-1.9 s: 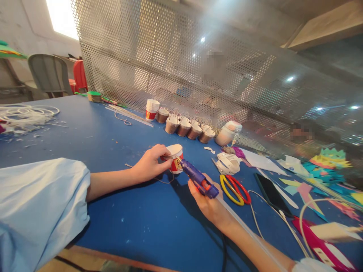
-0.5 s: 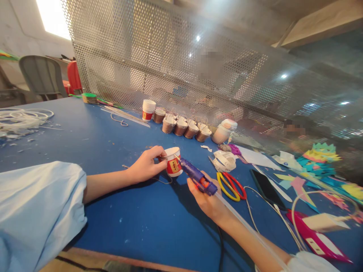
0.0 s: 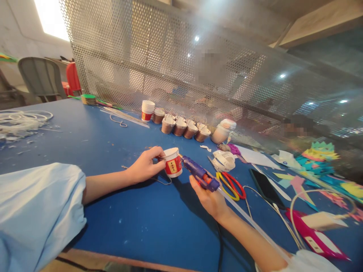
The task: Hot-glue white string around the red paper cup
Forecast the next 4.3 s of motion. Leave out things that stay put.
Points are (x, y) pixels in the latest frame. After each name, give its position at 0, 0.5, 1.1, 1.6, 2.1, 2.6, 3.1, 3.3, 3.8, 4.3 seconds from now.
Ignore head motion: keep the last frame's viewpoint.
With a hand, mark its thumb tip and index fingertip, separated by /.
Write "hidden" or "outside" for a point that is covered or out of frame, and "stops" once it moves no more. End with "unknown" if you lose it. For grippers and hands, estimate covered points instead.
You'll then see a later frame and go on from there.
purple hot glue gun: (200, 174) (202, 174) (193, 181) (201, 174) (203, 174) (204, 171) (204, 172) (200, 176) (200, 162) (200, 166)
right hand: (191, 176)/(192, 184) (191, 176)/(196, 186) (186, 184)/(188, 189) (191, 176)/(196, 187) (194, 175)/(201, 192) (194, 174)/(202, 190) (194, 175)/(202, 192) (191, 178)/(200, 194) (196, 163)/(195, 165) (205, 168)/(216, 178)

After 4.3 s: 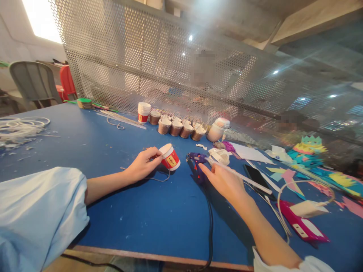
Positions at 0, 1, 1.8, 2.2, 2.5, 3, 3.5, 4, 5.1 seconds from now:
red and white paper cup: (170, 157) (170, 166) (172, 167) (172, 168) (172, 168) (172, 170) (174, 172) (174, 167) (175, 171)
piece of white string: (163, 180) (164, 181) (173, 168) (173, 169) (173, 169) (173, 170) stops
left hand: (163, 157)/(162, 161) (167, 164)/(169, 167) (166, 167)/(171, 169) (166, 167)/(170, 170) (167, 167)/(172, 167) (167, 167)/(173, 169) (168, 167)/(171, 172) (169, 168)/(172, 172) (172, 171)/(173, 175)
right hand: (201, 165)/(211, 174) (175, 163)/(175, 169) (181, 164)/(182, 169) (183, 163)/(183, 168) (183, 163)/(183, 168) (183, 165)/(183, 169) (183, 166)/(182, 170) (181, 167)/(182, 172) (183, 169)/(181, 174)

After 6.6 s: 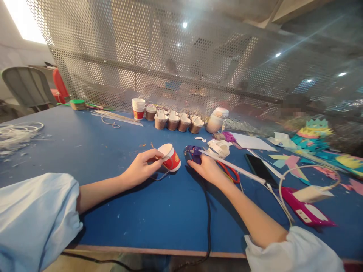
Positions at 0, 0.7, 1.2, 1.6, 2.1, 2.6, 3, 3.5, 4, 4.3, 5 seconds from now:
red and white paper cup: (170, 158) (167, 156) (166, 157) (166, 157) (167, 158) (168, 159) (168, 160) (168, 159) (169, 159) (168, 157) (165, 150)
purple hot glue gun: (193, 155) (193, 163) (186, 168) (188, 166) (189, 168) (192, 166) (193, 166) (187, 172) (195, 164) (202, 149) (196, 156)
left hand: (165, 160)/(164, 163) (162, 157)/(159, 161) (163, 159)/(160, 163) (162, 159)/(160, 163) (163, 160)/(160, 163) (162, 161)/(159, 164) (164, 161)/(159, 164) (162, 161)/(159, 165) (163, 160)/(159, 165) (162, 159)/(159, 162) (160, 149)/(161, 154)
right hand: (189, 160)/(192, 159) (186, 167)/(190, 175) (180, 173)/(188, 180) (183, 171)/(190, 179) (182, 173)/(191, 180) (184, 169)/(192, 179) (185, 169)/(191, 178) (180, 177)/(188, 184) (186, 168)/(194, 179) (195, 151)/(193, 158) (194, 161)/(211, 177)

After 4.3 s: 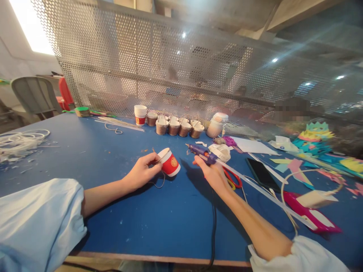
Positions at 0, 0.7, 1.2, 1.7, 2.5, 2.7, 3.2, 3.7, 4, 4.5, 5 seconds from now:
red and white paper cup: (169, 162) (166, 155) (169, 161) (169, 160) (168, 161) (169, 161) (170, 162) (170, 163) stops
purple hot glue gun: (202, 154) (196, 161) (202, 159) stops
piece of white string: (162, 185) (161, 182) (163, 185) (164, 178) (162, 178) (163, 180) stops
left hand: (163, 164)/(160, 168) (161, 155)/(162, 159) (166, 166)/(166, 168) (165, 165)/(164, 168) (165, 164)/(165, 166) (165, 165)/(166, 167) (165, 166)/(166, 167) (165, 166)/(166, 168) (165, 166)/(166, 168) (164, 165)/(165, 168) (164, 164)/(166, 164)
right hand: (196, 156)/(194, 163) (195, 166)/(212, 182) (163, 174)/(174, 169) (174, 164)/(175, 167) (174, 163)/(171, 165) (175, 162)/(173, 164) (176, 160)/(174, 162) stops

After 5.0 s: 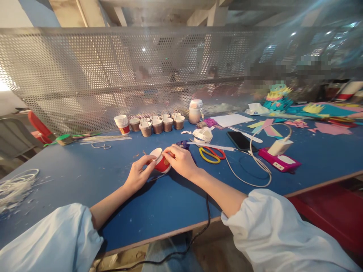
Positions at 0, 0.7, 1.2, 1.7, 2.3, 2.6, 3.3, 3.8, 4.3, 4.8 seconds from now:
red and white paper cup: (160, 161) (158, 159) (158, 160) (157, 158) (154, 153) (152, 152) (153, 154) stops
purple hot glue gun: (183, 146) (183, 146) (183, 146) (183, 146) (183, 146) (183, 146) (179, 144) (171, 157) (169, 160) (169, 160)
left hand: (155, 162)/(157, 162) (154, 161)/(157, 162) (156, 161)/(158, 163) (154, 159)/(156, 161) (151, 155)/(151, 156) (147, 153)/(148, 155) (149, 154)/(149, 156) stops
right hand: (164, 153)/(164, 155) (164, 157)/(163, 159) (164, 158)/(165, 162) (163, 159)/(163, 160) (163, 165)/(161, 165) (183, 160)/(184, 162) (176, 149)/(176, 154) (166, 162)/(170, 165) stops

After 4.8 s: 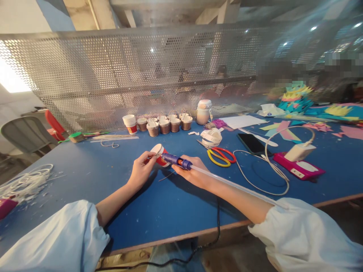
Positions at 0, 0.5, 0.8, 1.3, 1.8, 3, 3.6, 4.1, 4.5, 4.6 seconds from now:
purple hot glue gun: (178, 162) (181, 158) (189, 146) (191, 151) stops
right hand: (174, 166)/(178, 168) (176, 162)/(179, 166) (183, 148)/(182, 151) (189, 150)/(197, 151) (161, 160)/(163, 158) (165, 155)/(167, 159) (165, 155)/(167, 158) (165, 156)/(166, 159) (171, 151)/(170, 155) (171, 151)/(171, 155)

